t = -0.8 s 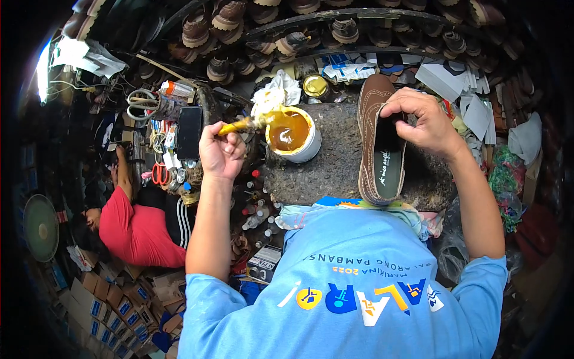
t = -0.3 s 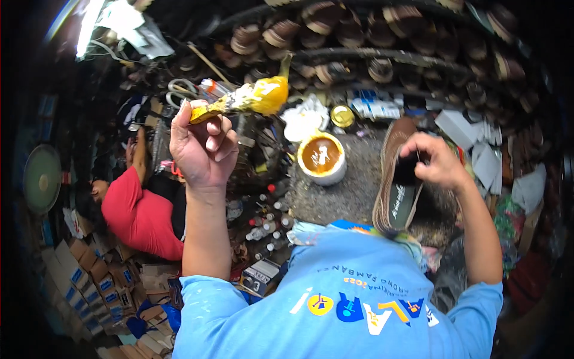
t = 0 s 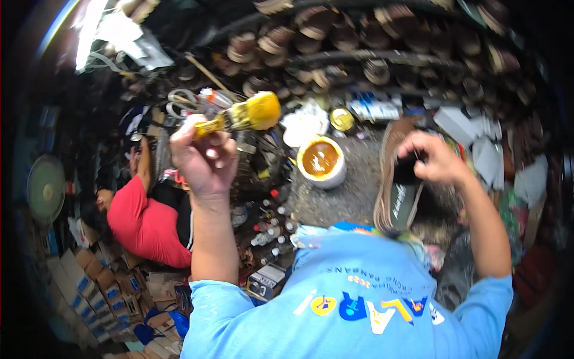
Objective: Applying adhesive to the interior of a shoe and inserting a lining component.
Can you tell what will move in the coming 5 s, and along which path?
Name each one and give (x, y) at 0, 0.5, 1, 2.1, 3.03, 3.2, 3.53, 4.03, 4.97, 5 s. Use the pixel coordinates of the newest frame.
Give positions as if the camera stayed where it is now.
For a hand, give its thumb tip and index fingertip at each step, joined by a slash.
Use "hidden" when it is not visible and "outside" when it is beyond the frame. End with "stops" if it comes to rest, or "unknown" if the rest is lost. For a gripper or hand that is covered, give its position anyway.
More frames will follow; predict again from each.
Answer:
yellow glue brush: (237, 117) (393, 193) (398, 184) (398, 196) (389, 180) (404, 199) (395, 178) (395, 187) (393, 205) (394, 206)
brown leather brogue shoe: (400, 178) (396, 173) (398, 171) (395, 172) (401, 172) (399, 174) (404, 172) (401, 164) (402, 173) (402, 173)
left hand: (183, 126)/(199, 122) (383, 204)/(387, 200) (394, 196)/(397, 191) (390, 202)/(392, 200) (396, 180)/(394, 180) (400, 200)/(395, 203) (399, 181)/(394, 179) (398, 194)/(396, 193) (383, 205)/(399, 206) (384, 205)/(400, 207)
right hand: (418, 168)/(402, 155) (414, 169)/(393, 157) (417, 168)/(395, 157) (404, 168)/(386, 155) (414, 168)/(393, 158) (414, 168)/(393, 159) (417, 166)/(394, 158) (418, 166)/(394, 157) (409, 167)/(390, 158) (410, 167)/(390, 158)

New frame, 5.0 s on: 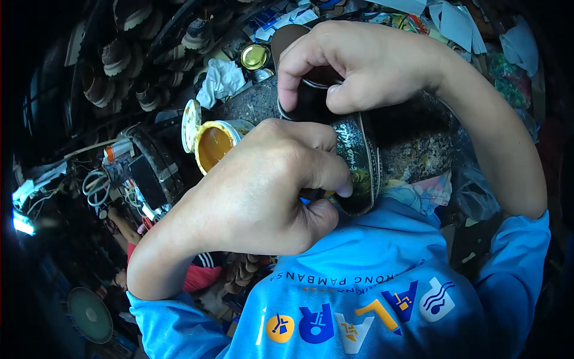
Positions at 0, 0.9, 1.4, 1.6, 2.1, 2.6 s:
yellow glue brush: (329, 193) (335, 163) (333, 163) (356, 164) (343, 143) (333, 147)
brown leather brogue shoe: (329, 119) (330, 118) (326, 112) (322, 109) stops
left hand: (311, 200)/(342, 189) (315, 209)/(341, 190) (332, 214)/(347, 194) (351, 207)/(351, 194) (338, 216)/(348, 199) (348, 169)/(341, 159)
right hand: (337, 103)/(296, 105) (331, 106)/(289, 105) (345, 96)/(304, 100) (351, 94)/(308, 100) stops

